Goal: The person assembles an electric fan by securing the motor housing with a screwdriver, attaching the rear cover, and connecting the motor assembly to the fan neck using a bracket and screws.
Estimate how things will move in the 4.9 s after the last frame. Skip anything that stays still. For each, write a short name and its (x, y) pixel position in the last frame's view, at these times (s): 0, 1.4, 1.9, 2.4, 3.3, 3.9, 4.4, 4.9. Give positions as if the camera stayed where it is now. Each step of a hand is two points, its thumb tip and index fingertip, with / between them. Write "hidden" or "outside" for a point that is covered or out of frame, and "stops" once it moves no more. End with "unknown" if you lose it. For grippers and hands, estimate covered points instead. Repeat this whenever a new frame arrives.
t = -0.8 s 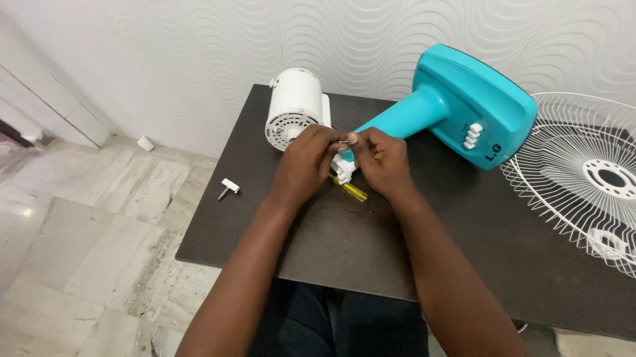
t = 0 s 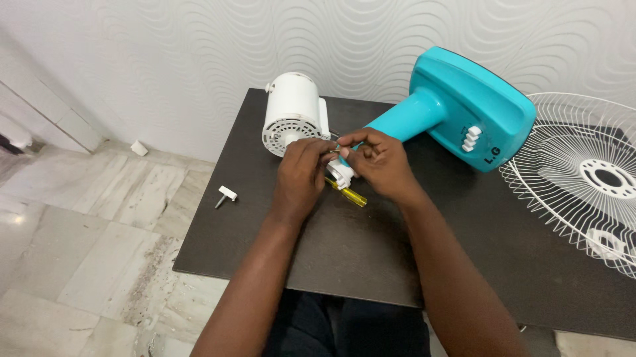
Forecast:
left hand: (333, 154)/(331, 142) (337, 158)/(328, 145) (331, 150)/(323, 155) (332, 150)/(325, 153) (326, 148)/(322, 158) (324, 147)/(318, 151) (335, 157)/(323, 152) (335, 157)/(324, 152)

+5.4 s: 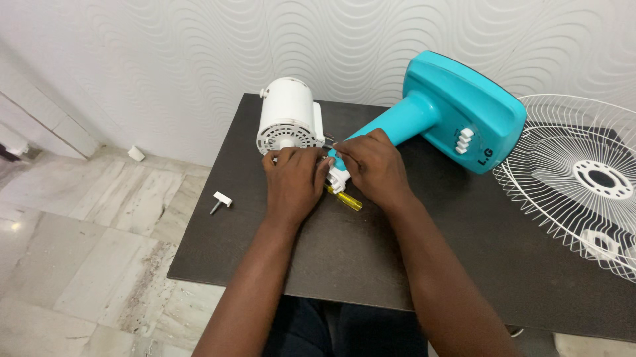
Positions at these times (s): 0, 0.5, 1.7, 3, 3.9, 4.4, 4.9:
teal fan stand with white neck bracket: (435, 113) (434, 112) (435, 112) (448, 116) stops
left hand: (331, 160)/(322, 156) (331, 160)/(322, 154) (321, 158)/(332, 138) (336, 150)/(338, 135) (320, 144)/(322, 136) (315, 141)/(317, 132) (315, 150)/(319, 136)
right hand: (341, 155)/(336, 146) (345, 158)/(334, 147) (351, 147)/(363, 167) (356, 151)/(350, 142) (358, 147)/(353, 138) (357, 143)/(353, 140) (359, 142)/(353, 137)

